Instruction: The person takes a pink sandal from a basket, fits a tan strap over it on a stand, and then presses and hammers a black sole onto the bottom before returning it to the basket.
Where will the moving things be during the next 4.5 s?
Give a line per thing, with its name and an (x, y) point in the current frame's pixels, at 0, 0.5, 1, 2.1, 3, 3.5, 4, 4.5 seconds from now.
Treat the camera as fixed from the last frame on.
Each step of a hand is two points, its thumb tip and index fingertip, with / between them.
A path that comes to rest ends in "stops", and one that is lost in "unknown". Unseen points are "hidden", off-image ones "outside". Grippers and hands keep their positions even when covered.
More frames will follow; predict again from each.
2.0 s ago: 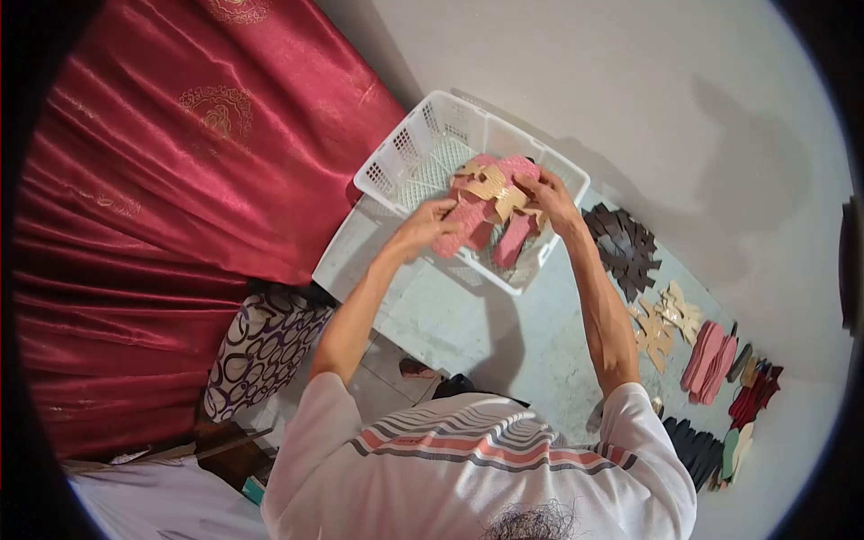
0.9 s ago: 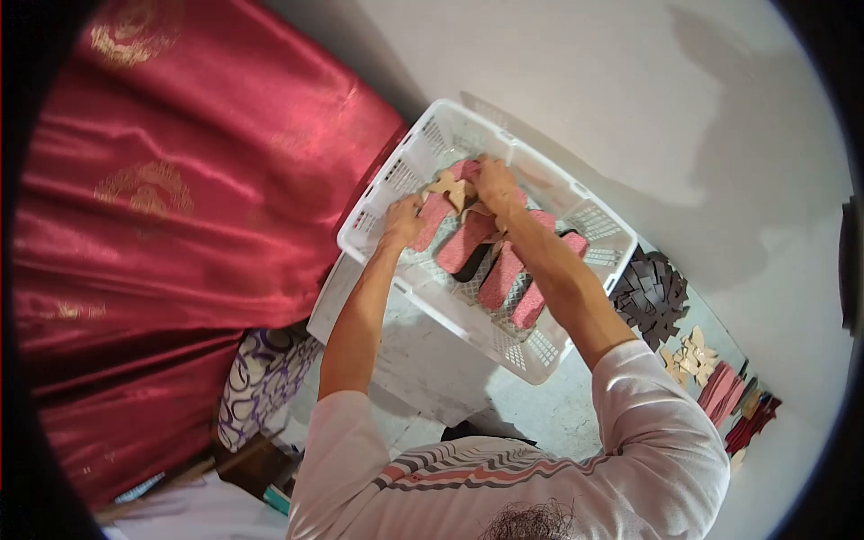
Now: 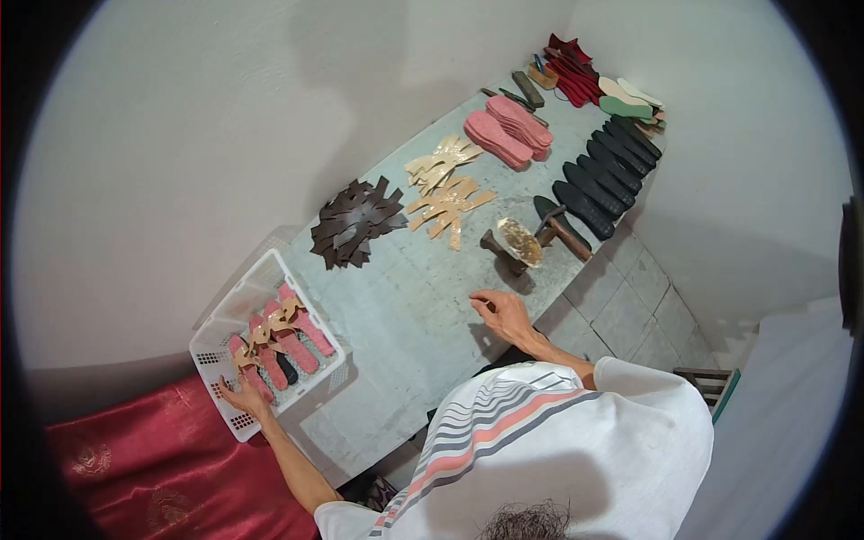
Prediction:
pink insole with tan underside: (497, 139) (497, 139) (497, 139) (498, 143) (517, 233) (519, 233) (517, 231) (521, 226)
hammer with wooden handle: (562, 231) (562, 231) (562, 231) (562, 231) (562, 223) (553, 205) (522, 186) (535, 190)
left hand: (238, 374)/(219, 375) (399, 290)/(368, 285) (499, 256)/(487, 249) (496, 256)/(477, 254) (526, 230)/(484, 233) (526, 233)/(487, 232) (519, 234)/(479, 240) (516, 233)/(482, 238)
right hand: (475, 303)/(474, 297) (542, 210)/(536, 206) (562, 197)/(559, 196) (524, 160)/(518, 163) (568, 234)/(569, 227) (559, 218)/(552, 205) (528, 198)/(523, 186) (477, 187)/(472, 181)

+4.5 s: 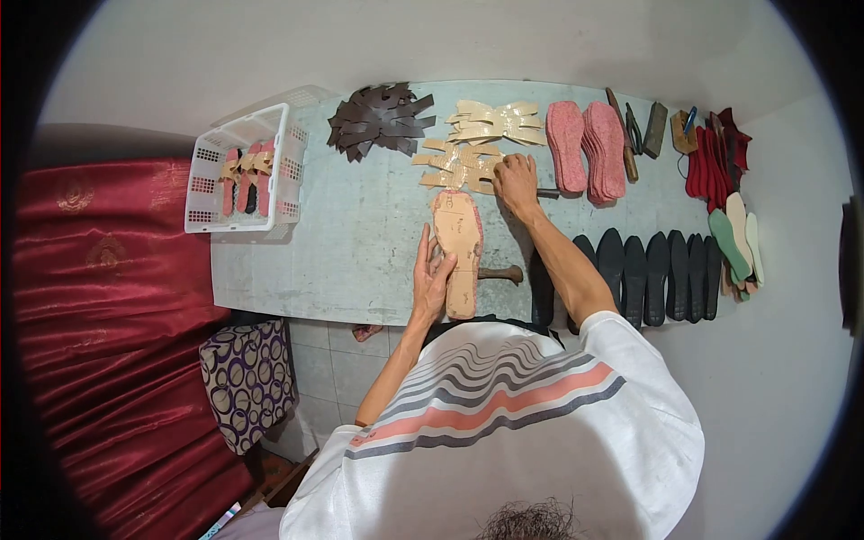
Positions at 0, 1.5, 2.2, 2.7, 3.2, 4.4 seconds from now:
pink insole with tan underside: (460, 252) (458, 266) (458, 265) (457, 276) (447, 293) (444, 299)
glossy tan strap piece: (463, 161) (382, 135) (433, 209) (436, 217) (435, 229) (443, 233)
left hand: (453, 253)/(431, 227) (369, 149)/(365, 137) (432, 218)/(440, 202) (432, 221)/(430, 200) (444, 238)/(433, 212) (442, 249)/(436, 219)
right hand: (495, 174)/(499, 165) (510, 146)/(503, 143) (490, 208)/(483, 213) (489, 227)/(489, 226) (481, 237)/(479, 233) (476, 243)/(476, 226)

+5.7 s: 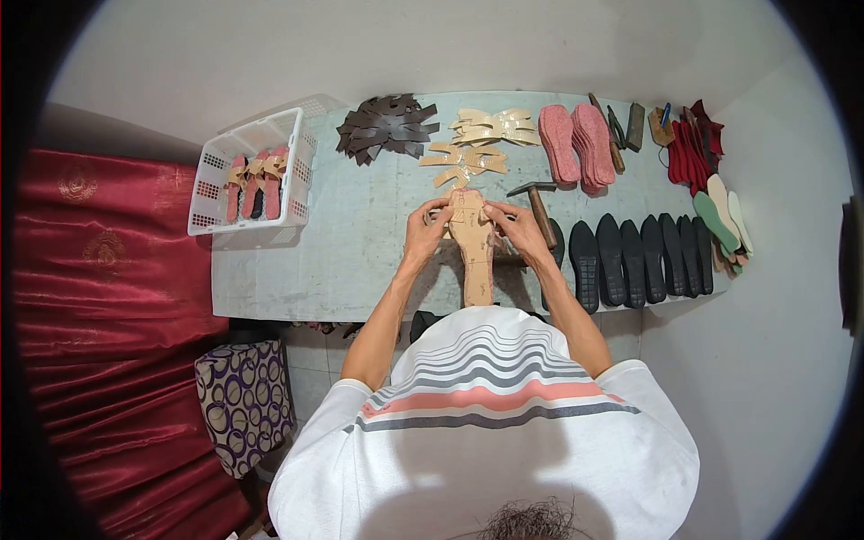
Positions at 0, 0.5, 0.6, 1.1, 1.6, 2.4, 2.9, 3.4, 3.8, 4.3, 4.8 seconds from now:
pink insole with tan underside: (474, 247) (474, 248) (474, 247) (475, 248) (474, 249) (477, 249) (481, 255) (480, 267) (480, 257) stops
glossy tan strap piece: (460, 215) (462, 215) (462, 214) (465, 216) (470, 218) (474, 215) (474, 220) (475, 236) (474, 221) (476, 215) (484, 219)
left hand: (451, 210)/(451, 203) (452, 208)/(451, 202) (451, 209)/(451, 203) (456, 212)/(453, 203) (455, 220)/(459, 206) (478, 250)/(479, 217) (483, 257)/(479, 223) (483, 273)/(481, 241) (481, 256)/(479, 224) (483, 248)/(481, 217) (483, 248)/(482, 220)
right hand: (484, 210)/(483, 208) (481, 213)/(486, 213) (480, 214)/(485, 213) (481, 216)/(488, 207) (480, 219)/(488, 214) (492, 229)/(490, 214) (493, 234)/(488, 220) (495, 254)/(491, 237) (496, 236)/(491, 220) (496, 229)/(488, 214) (499, 248)/(506, 237)

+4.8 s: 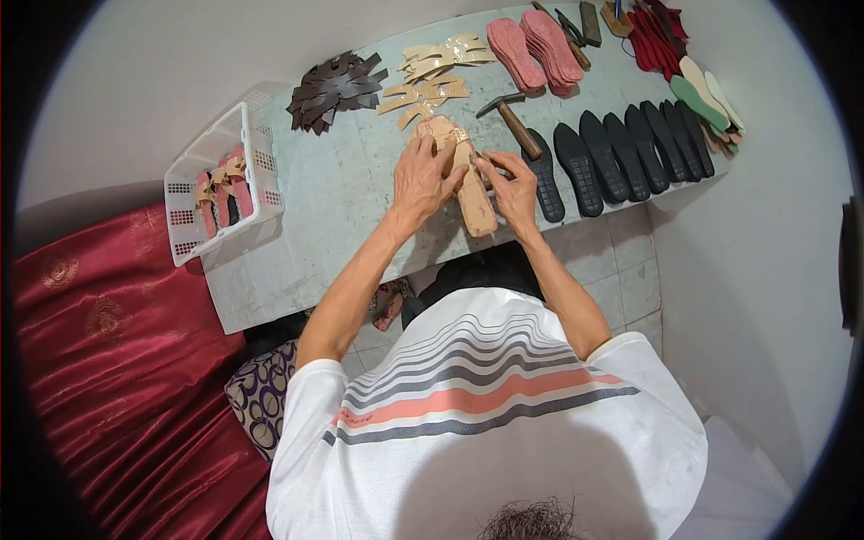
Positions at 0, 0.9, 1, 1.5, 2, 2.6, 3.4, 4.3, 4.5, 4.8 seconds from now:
glossy tan strap piece: (455, 139) (459, 151) (464, 160) (465, 159) (464, 153) (456, 141) (452, 142) (450, 140) (457, 142) (463, 149)
left hand: (464, 169)/(453, 141) (460, 161)/(446, 148) (461, 158)/(449, 142) (461, 162)/(450, 144) (459, 159)/(448, 151) (460, 163)/(456, 146) (448, 179)/(460, 152) stops
right hand: (479, 163)/(485, 152) (472, 170)/(472, 162) (438, 200)/(438, 186) (426, 200)/(430, 189) (461, 178)/(472, 160) (458, 178)/(465, 141) (460, 177)/(463, 142) (463, 168)/(463, 141) (475, 171)/(474, 150) (535, 195)/(548, 173)

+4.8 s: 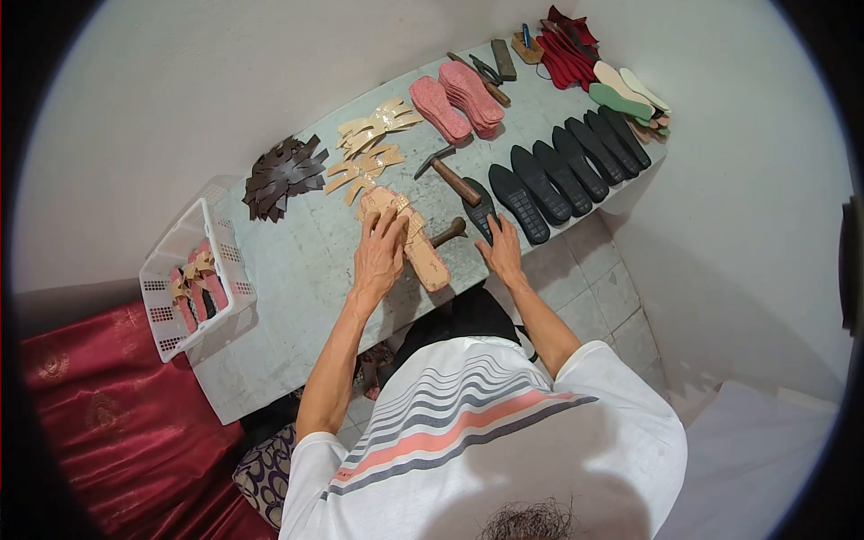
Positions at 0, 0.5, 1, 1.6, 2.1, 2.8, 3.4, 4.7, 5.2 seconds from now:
pink insole with tan underside: (410, 238) (406, 241) (403, 251) (394, 254) (393, 251) (402, 256) (397, 251) hidden hidden
black rubber sole: (482, 215) (496, 237) (412, 224) (405, 233) (404, 234) (404, 233) (403, 235) (410, 238) (409, 238)
left hand: (398, 243)/(405, 217) (398, 241)/(404, 216) (396, 242)/(399, 223) (390, 241)/(373, 216) (385, 245)/(378, 213) (388, 239)/(374, 211) (379, 215)/(355, 196) (403, 230)/(379, 203) (405, 229)/(379, 203)
right hand: (482, 238)/(490, 215) (511, 233)/(511, 225) (424, 227)/(428, 210) (416, 232)/(422, 211) (417, 231)/(421, 211) (413, 233)/(419, 213) (412, 234)/(419, 212) (416, 288)/(445, 244) (419, 286)/(442, 249)

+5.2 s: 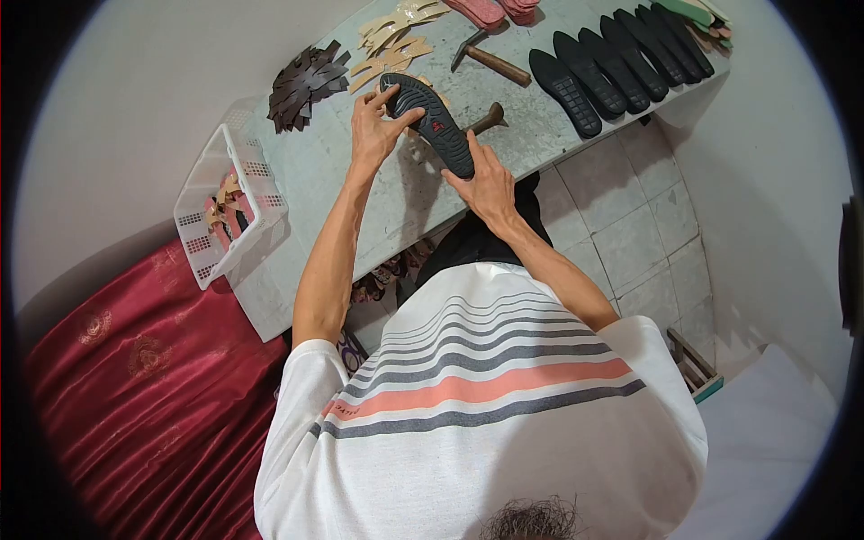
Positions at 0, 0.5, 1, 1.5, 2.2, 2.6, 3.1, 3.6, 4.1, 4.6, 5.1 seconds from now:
hammer with wooden handle: (490, 61) (490, 61) (490, 61) (481, 57) (437, 66) (410, 63) (383, 69) (450, 84) (491, 148) (505, 188) (468, 175)
black rubber sole: (433, 123) (433, 123) (429, 117) (419, 111) (415, 109) (410, 109) (410, 107) (428, 118) (434, 127) stops
left hand: (425, 112)/(397, 89) (423, 116)/(418, 94) (431, 127)/(414, 91) (428, 127)/(410, 92) (432, 126)/(411, 91) (437, 128)/(413, 96) (436, 127)/(414, 102) (430, 128)/(414, 93) (425, 118)/(407, 95) stops
right hand: (446, 176)/(472, 134) (454, 157)/(465, 139) (475, 128)/(478, 137) (485, 71)/(489, 57) (443, 66)/(448, 68) (416, 65)/(427, 65) (391, 76)/(406, 71) (456, 95)/(463, 93) (490, 164)/(493, 151) (501, 202)/(506, 187) (467, 191)/(474, 171)

